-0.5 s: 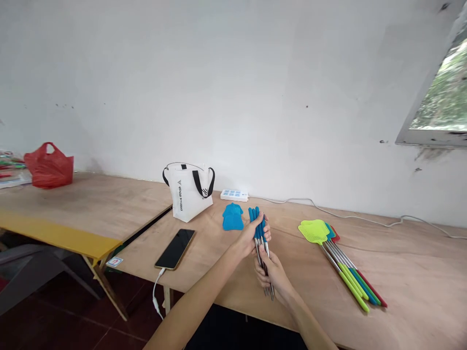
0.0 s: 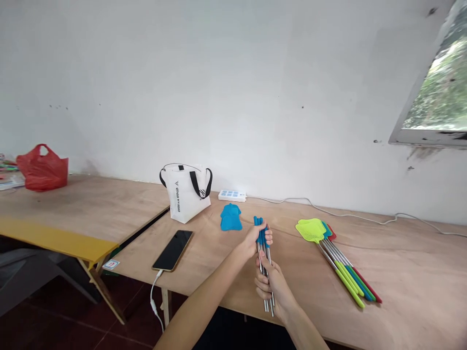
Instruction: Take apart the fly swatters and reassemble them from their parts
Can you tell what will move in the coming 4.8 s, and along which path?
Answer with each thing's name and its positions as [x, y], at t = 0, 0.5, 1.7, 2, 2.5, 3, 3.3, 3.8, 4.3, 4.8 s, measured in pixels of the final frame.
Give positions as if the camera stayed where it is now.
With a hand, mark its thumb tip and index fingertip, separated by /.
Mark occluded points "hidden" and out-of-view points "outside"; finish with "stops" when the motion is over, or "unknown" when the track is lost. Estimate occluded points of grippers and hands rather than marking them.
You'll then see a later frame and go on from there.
bunch of blue-grip metal handles: [265, 262] [269, 262] [260, 242] [250, 233] [251, 234] [251, 238] stops
stack of neon yellow swatter heads: [311, 229] [311, 229] [311, 229] [311, 229] [309, 229] [311, 227] [315, 225] [310, 210] [243, 246] [248, 282]
bunch of yellow-grip metal handles: [339, 269] [339, 269] [339, 269] [339, 269] [337, 272] [332, 267] [330, 264] [328, 254] [290, 238] [253, 223]
right hand: [260, 249]/[257, 265] [263, 254]/[260, 268] [271, 238]/[263, 233] [312, 234]/[307, 226] [323, 252]/[323, 246] [325, 249]/[325, 243] [325, 246]/[324, 243] [321, 230]/[321, 234] [278, 250]/[262, 250] [286, 233]/[280, 224]

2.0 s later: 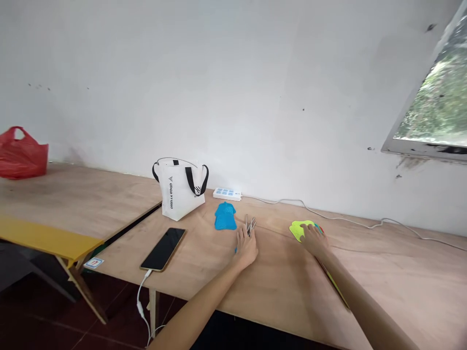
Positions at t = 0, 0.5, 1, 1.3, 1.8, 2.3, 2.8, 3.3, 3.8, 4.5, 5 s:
stack of neon yellow swatter heads: [300, 229] [303, 231] [305, 229] [308, 227] [305, 212] [242, 249] [251, 290] [278, 317] [280, 315] [274, 323] [236, 240]
bunch of yellow-grip metal handles: [334, 285] [332, 275] [327, 269] [326, 267] [327, 258] [288, 240] [255, 225] [269, 236] [289, 234] [273, 229] [287, 245]
left hand: [252, 248]/[253, 228] [257, 249]/[253, 233] [259, 247]/[258, 237] [259, 247]/[258, 240] [261, 238]/[262, 235] [223, 223]/[262, 225] [272, 340]/[276, 273] outside/[291, 300] outside/[298, 340] outside/[293, 343] [242, 257]/[244, 234]
right hand: [304, 236]/[300, 228] [314, 253]/[313, 247] [316, 250]/[316, 244] [316, 247]/[314, 244] [313, 231]/[312, 236] [273, 251]/[256, 251] [281, 235]/[275, 225] [268, 223]/[267, 230] [290, 212]/[293, 219] [282, 218]/[280, 231] [284, 236]/[288, 249]

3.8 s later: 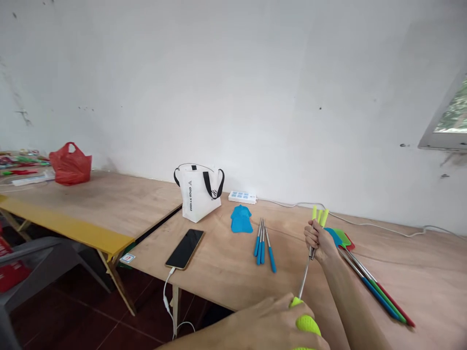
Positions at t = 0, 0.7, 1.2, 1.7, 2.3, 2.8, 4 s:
stack of neon yellow swatter heads: [305, 323] [299, 332] [254, 243] [254, 239] [242, 229] [242, 230] [238, 232]
bunch of yellow-grip metal handles: [315, 237] [304, 233] [314, 252] [298, 245] [298, 246] [298, 247] [294, 244]
left hand: outside outside [261, 261]/[261, 237] [259, 253]/[259, 232] [245, 239]/[247, 224] [247, 243]/[251, 228] [266, 245]/[271, 237]
right hand: [311, 216]/[314, 223] [302, 222]/[300, 235] [305, 241]/[309, 254] [292, 246]/[296, 255] [292, 246]/[297, 255] [292, 247]/[296, 255] [285, 244]/[287, 253]

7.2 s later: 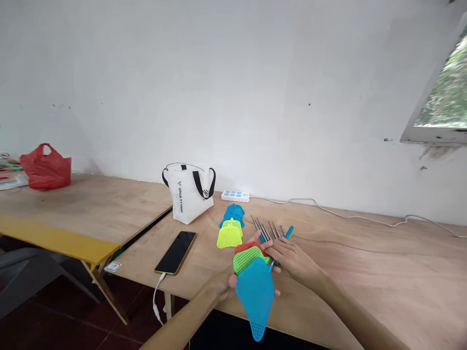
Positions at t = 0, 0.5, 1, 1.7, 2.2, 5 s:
stack of red, green and blue swatter heads: [255, 286] [259, 272] [274, 293] [287, 293] [270, 259] [236, 252]
bunch of red, green and blue-grip handles: [283, 243] [290, 241] [269, 220] [282, 222] [272, 210] [365, 257]
right hand: [272, 257]/[265, 257] [278, 252]/[270, 257] [291, 230]/[278, 228] [276, 220]/[277, 227] [264, 202]/[268, 211] [366, 261]/[360, 257]

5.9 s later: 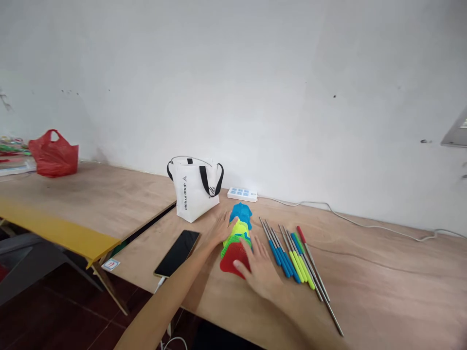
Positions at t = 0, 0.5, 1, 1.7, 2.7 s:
left hand: [236, 217]/[231, 210] [239, 215]/[233, 208] [237, 211]/[239, 210] [239, 211]/[241, 210] [225, 195]/[227, 197]
right hand: [236, 260]/[240, 239] [239, 229]/[242, 220] [238, 222]/[240, 214] [238, 219]/[242, 211] [245, 208]/[242, 204]

